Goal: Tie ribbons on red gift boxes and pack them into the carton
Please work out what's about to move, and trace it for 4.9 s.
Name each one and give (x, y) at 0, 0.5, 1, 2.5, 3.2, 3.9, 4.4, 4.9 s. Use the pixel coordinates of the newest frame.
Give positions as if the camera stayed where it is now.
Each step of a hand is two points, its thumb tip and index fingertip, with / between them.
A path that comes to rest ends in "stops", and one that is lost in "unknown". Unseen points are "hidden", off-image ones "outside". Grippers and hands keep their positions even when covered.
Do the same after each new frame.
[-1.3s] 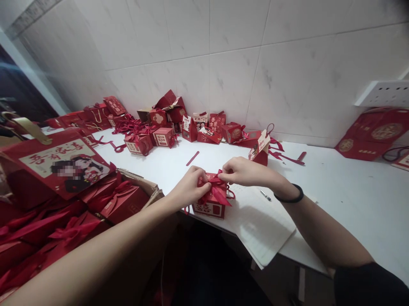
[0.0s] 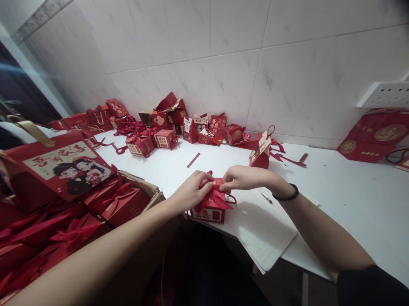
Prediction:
red gift box with ribbon bow: (210, 204) (211, 204) (210, 201) (214, 200) (211, 194) (215, 188) stops
left hand: (212, 182)/(215, 183) (214, 184)/(212, 185) (213, 184)/(214, 181) (213, 186)/(212, 189) (207, 185)/(212, 184) (210, 184)/(210, 185) (209, 185)/(208, 187) (212, 187)/(209, 190)
right hand: (220, 189)/(234, 192) (226, 188)/(236, 192) (227, 187)/(234, 190) (228, 186)/(237, 191) (211, 208)/(210, 198) (206, 201)/(205, 207) (202, 203)/(202, 210) (198, 207)/(202, 216)

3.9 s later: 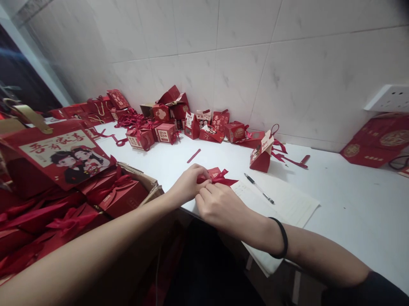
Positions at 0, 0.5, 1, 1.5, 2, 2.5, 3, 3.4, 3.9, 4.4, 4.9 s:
red gift box with ribbon bow: (215, 185) (217, 186) (217, 188) (216, 185) (213, 196) stops
left hand: (210, 181)/(209, 183) (209, 182)/(207, 185) (211, 185)/(208, 187) (210, 186)/(209, 186) (211, 183)/(208, 186) (210, 185)/(209, 186) (211, 185)/(212, 186) (214, 187)/(215, 185) (213, 185)/(214, 186) (197, 181)/(197, 183) (201, 174)/(201, 177)
right hand: (205, 199)/(204, 204) (200, 200)/(200, 207) (197, 204)/(200, 213) (191, 207)/(201, 211) (221, 177)/(237, 182) (225, 187)/(240, 187) (232, 189)/(244, 193) (237, 190)/(252, 192) (235, 194)/(252, 199) (221, 175)/(240, 182) (224, 172)/(237, 176)

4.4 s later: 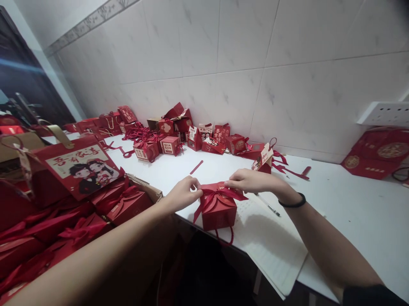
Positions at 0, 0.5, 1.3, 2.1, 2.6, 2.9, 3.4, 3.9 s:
left hand: (201, 191)/(201, 193) (205, 184)/(204, 187) (206, 187)/(204, 185) (198, 189)/(202, 187) (205, 193)/(197, 204) (205, 192)/(199, 198) (207, 190)/(204, 189) (200, 190)/(196, 197)
right hand: (224, 185)/(241, 192) (226, 182)/(239, 186) (228, 184)/(243, 188) (232, 188)/(244, 196) (230, 192)/(243, 197) (226, 190)/(236, 195) (223, 213)/(209, 190) (221, 213)/(211, 192)

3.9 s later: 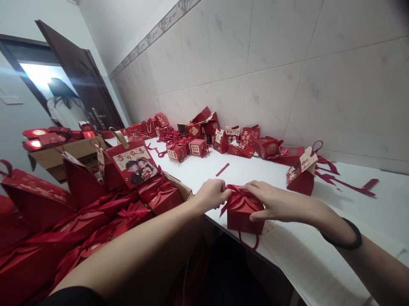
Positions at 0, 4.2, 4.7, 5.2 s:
black and clear pen: hidden (304, 214) (306, 212) (295, 193)
left hand: (228, 191)/(224, 197) (196, 219)/(203, 194) (253, 279)/(279, 257) (242, 285)/(276, 255)
right hand: (250, 218)/(239, 194) (305, 204)/(310, 210) (296, 198)/(285, 192) (276, 202)/(283, 204)

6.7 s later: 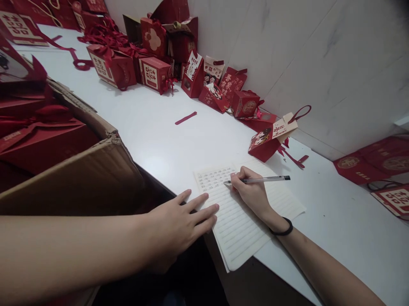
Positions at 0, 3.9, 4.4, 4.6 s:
black and clear pen: (258, 179) (270, 155) (258, 163) (259, 162)
right hand: (232, 174)/(242, 185) (262, 163)/(255, 161) stops

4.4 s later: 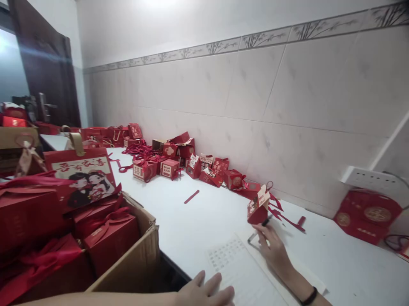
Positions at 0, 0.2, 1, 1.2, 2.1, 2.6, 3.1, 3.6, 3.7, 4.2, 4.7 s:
black and clear pen: (259, 231) (259, 230) (255, 226) (271, 223) (261, 237) (263, 241) (265, 245) (267, 250) (265, 246) (226, 206) (226, 207)
red gift box with ribbon and cord handle: (145, 170) (145, 170) (145, 170) (145, 170) (150, 168) (158, 168) (165, 168) (210, 228) (204, 227) (207, 240) (206, 228)
left hand: outside/(233, 305) outside/(235, 303) outside/(232, 305) outside/(233, 305) (150, 175)/(144, 164) unknown
right hand: (261, 232)/(254, 227) (261, 233)/(254, 230) (259, 229)/(257, 221) (264, 223)/(259, 223) (260, 231)/(254, 225) unknown

